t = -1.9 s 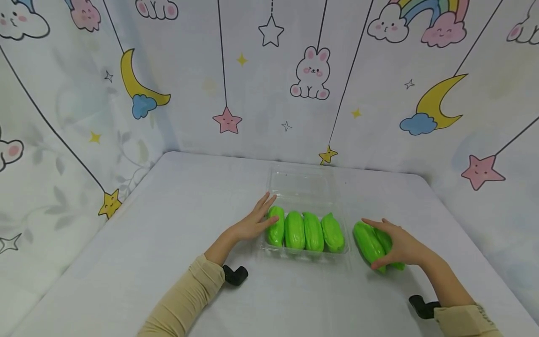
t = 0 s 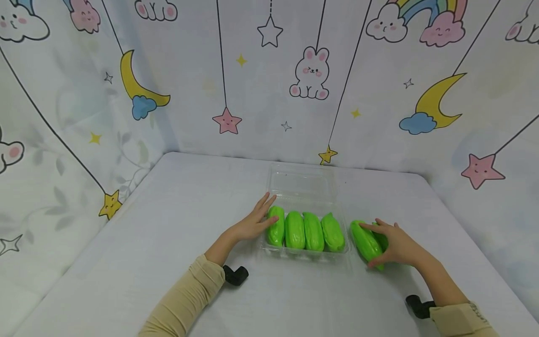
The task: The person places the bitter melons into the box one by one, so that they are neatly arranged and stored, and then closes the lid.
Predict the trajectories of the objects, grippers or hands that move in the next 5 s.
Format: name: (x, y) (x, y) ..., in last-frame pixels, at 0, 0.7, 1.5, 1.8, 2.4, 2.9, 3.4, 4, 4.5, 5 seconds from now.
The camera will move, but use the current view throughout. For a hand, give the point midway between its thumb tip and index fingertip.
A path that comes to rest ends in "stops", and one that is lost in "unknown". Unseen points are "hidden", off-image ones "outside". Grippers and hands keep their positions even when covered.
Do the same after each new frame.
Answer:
green bitter melon: (366, 243) (368, 240) (367, 232) (365, 228) (356, 225) (342, 223) (331, 225) (316, 224) (305, 223) (296, 222)
right hand: (367, 246) (369, 241) (370, 232) (367, 229) (357, 226) (344, 225) (331, 225) (317, 222) (304, 222) (295, 220)

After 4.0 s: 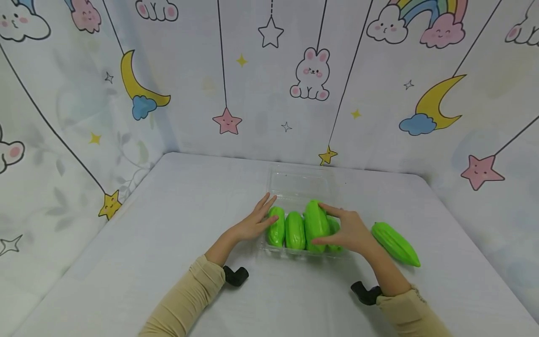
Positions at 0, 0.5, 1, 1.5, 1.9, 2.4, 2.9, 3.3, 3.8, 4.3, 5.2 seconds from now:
green bitter melon: (317, 225) (306, 224) (296, 223) (292, 223) (290, 220) stops
right hand: (318, 223) (305, 222) (296, 221) (291, 220) (288, 218) (288, 215) (291, 214) (295, 213) (306, 213) (319, 213) (340, 213)

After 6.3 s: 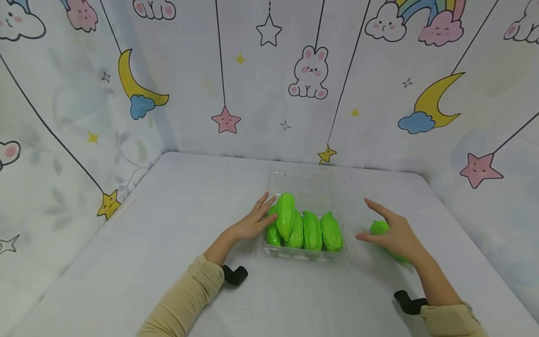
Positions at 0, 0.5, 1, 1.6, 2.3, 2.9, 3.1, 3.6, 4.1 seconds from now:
right hand: (364, 218) (375, 220) (385, 222) (390, 230) (390, 234) (390, 237) stops

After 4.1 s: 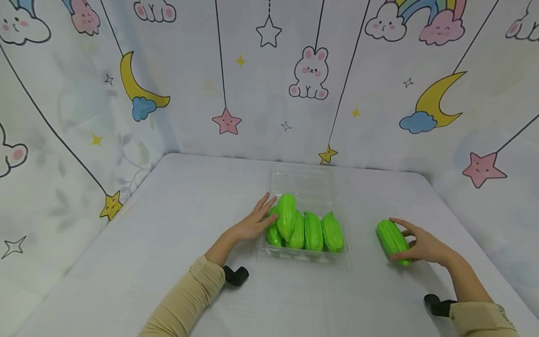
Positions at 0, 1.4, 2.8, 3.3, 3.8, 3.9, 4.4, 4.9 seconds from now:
green bitter melon: (394, 242) (383, 231) (355, 224) (348, 223) (336, 222) (335, 222) (328, 220) (320, 218)
right hand: (395, 238) (382, 227) (354, 221) (346, 220) (334, 219) (333, 218) (325, 215) (318, 214)

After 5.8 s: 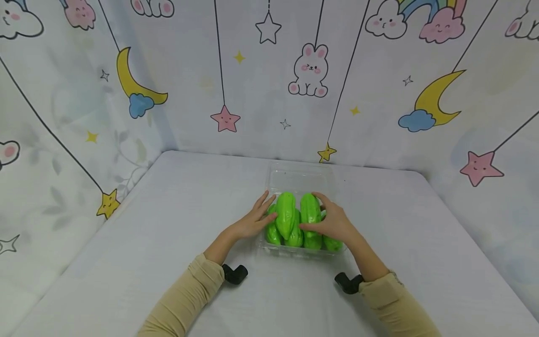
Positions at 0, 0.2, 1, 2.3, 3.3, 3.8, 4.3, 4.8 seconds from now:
clear plastic box lid: (302, 183) (302, 183) (302, 183) (302, 183) (302, 183) (303, 179) (305, 170) (307, 161)
right hand: (308, 210) (306, 210) (302, 209) (337, 194) (339, 191) (339, 191) (342, 187) (344, 187)

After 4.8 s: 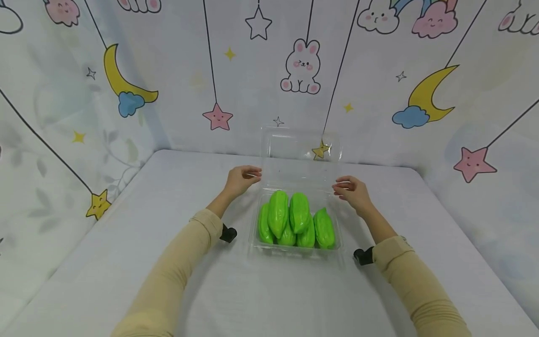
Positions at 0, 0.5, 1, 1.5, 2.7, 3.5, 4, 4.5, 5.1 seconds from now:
clear plastic box lid: (299, 159) (301, 166) (301, 187) (298, 209) (299, 216) stops
left hand: (262, 174) (261, 180) (258, 188) (256, 191) (254, 237) (256, 240) stops
right hand: (338, 185) (340, 190) (343, 196) (344, 200) (347, 223) (347, 253) stops

